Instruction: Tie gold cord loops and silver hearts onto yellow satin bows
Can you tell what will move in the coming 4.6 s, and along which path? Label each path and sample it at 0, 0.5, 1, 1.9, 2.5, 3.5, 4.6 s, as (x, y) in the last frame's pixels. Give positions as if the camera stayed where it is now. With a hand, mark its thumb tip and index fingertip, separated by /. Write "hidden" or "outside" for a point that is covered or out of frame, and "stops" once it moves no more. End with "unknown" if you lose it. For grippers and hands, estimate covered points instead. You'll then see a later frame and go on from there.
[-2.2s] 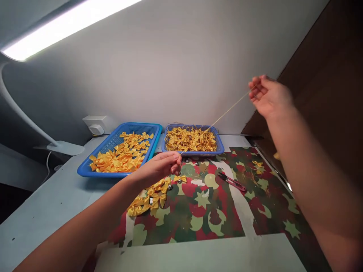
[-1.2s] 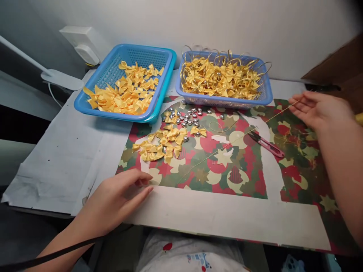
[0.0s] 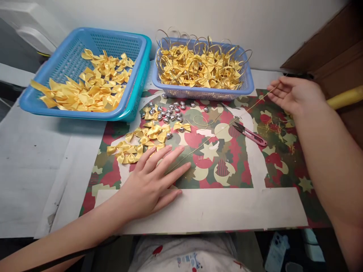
gold cord: (224, 130) (223, 135) (219, 137) (214, 139) (208, 139) (177, 168) (206, 137)
left hand: (178, 188)/(188, 167) (171, 194)/(183, 175) (161, 202)/(176, 181) (179, 163)/(174, 169) (168, 172)/(166, 180) (172, 169)/(187, 143) (199, 124)/(200, 136)
right hand: (280, 80)/(278, 80) (276, 78)/(274, 78) (274, 80)/(271, 80) (263, 82)/(263, 80) (259, 83)/(260, 91) (177, 160)/(176, 162) (213, 141)/(210, 144)

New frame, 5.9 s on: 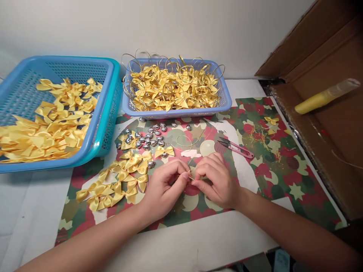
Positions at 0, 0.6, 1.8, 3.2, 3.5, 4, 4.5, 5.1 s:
left hand: (188, 172)/(185, 186) (190, 177)/(183, 193) (187, 172)/(177, 187) (186, 169)/(179, 182) (187, 171)/(178, 184) (187, 172)/(178, 184) (190, 178)/(181, 191) (186, 174)/(175, 183)
right hand: (192, 180)/(200, 182) (195, 173)/(200, 181) (193, 178)/(199, 185) (196, 180)/(202, 180) (200, 173)/(201, 179) (201, 177)/(201, 185) (199, 175)/(198, 181) (200, 181)/(199, 183)

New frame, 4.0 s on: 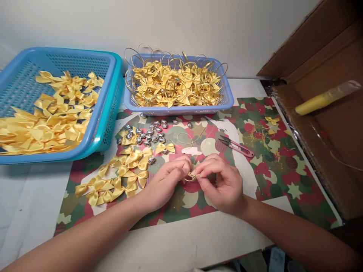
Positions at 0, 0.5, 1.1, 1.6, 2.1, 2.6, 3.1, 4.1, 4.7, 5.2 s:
gold cord: (191, 176) (192, 177) (191, 176) (190, 176) (190, 174) (190, 175) (190, 176) (193, 166) (190, 168) (192, 172)
left hand: (187, 169)/(179, 180) (191, 174)/(181, 187) (186, 171)/(176, 179) (187, 170)/(178, 181) (186, 169)/(178, 180) (187, 170)/(179, 182) (187, 170)/(181, 180) (182, 157)/(173, 172) (186, 164)/(181, 176) (188, 163)/(185, 176)
right hand: (202, 174)/(202, 181) (200, 172)/(199, 178) (201, 178)/(200, 179) (190, 176)/(194, 176) (191, 174)/(196, 176) (192, 172)/(195, 178) (193, 174)/(197, 181) (207, 175)/(215, 173) (193, 179)/(195, 167) (199, 177)/(201, 183)

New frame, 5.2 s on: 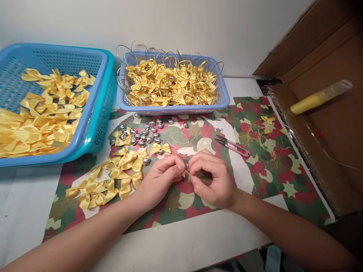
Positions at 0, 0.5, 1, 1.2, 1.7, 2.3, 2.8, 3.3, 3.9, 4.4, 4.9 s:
gold cord: (188, 173) (188, 172) (189, 175) (185, 171) (191, 168) (194, 163) (211, 181) (235, 168) (229, 161) (228, 158) (225, 155)
pink thread snips: (233, 147) (233, 147) (233, 147) (233, 147) (233, 147) (233, 147) (233, 147) (233, 147) (227, 143) (232, 141) (241, 152)
left hand: (184, 164)/(181, 177) (182, 158)/(177, 172) (182, 160)/(177, 173) (183, 163)/(179, 176) (183, 158)/(175, 170) (182, 158)/(172, 167) (196, 182)/(179, 197) (237, 168)/(229, 189) (227, 160)/(222, 178) (226, 156)/(224, 174) (223, 154)/(222, 172)
right hand: (194, 178)/(196, 184) (200, 183)/(201, 187) (198, 186)/(200, 187) (188, 190)/(190, 189) (201, 175)/(201, 188) (215, 167)/(217, 178) (234, 173)/(237, 184) (238, 168)/(239, 179) (227, 147)/(232, 144) (230, 144)/(235, 140) (245, 149)/(241, 164)

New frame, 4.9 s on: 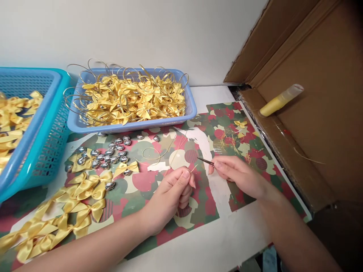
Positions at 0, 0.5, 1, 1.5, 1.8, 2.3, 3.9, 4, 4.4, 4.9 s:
gold cord: (192, 170) (192, 170) (192, 172) (203, 188) (213, 208) (212, 209) outside outside outside (331, 213)
pink thread snips: (211, 163) (204, 172) (204, 172) (202, 166) (205, 155) (198, 149) (228, 145) stops
left hand: (189, 170)/(191, 189) (191, 169)/(191, 189) (191, 169)/(191, 189) (202, 186)/(197, 207) (210, 205)/(203, 226) (211, 206)/(203, 224) unknown
right hand: (211, 161)/(212, 176) (204, 172)/(213, 183) (204, 169)/(219, 182) (204, 169)/(189, 169) (210, 155)/(198, 158) (194, 162)/(183, 150) (349, 148)/(356, 157) outside unknown

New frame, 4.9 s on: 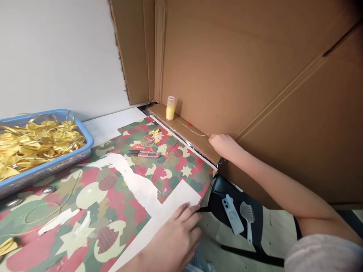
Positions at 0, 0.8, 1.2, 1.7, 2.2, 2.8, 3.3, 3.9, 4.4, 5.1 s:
gold cord: (216, 162) (215, 165) (214, 163) (214, 160) hidden hidden (198, 166) (198, 166) (198, 166) hidden
left hand: (202, 245)/(202, 238) (202, 246)/(200, 239) (202, 246)/(199, 240) (202, 247)/(200, 239) (202, 249)/(200, 238) (162, 192)/(162, 188) outside outside outside outside/(57, 271)
right hand: (215, 142)/(212, 147) (209, 146)/(207, 149) (209, 147)/(207, 149) (208, 147)/(207, 147) (210, 143)/(210, 144) (156, 168)/(161, 167) outside outside (118, 151)/(121, 141) (167, 109)/(169, 102)

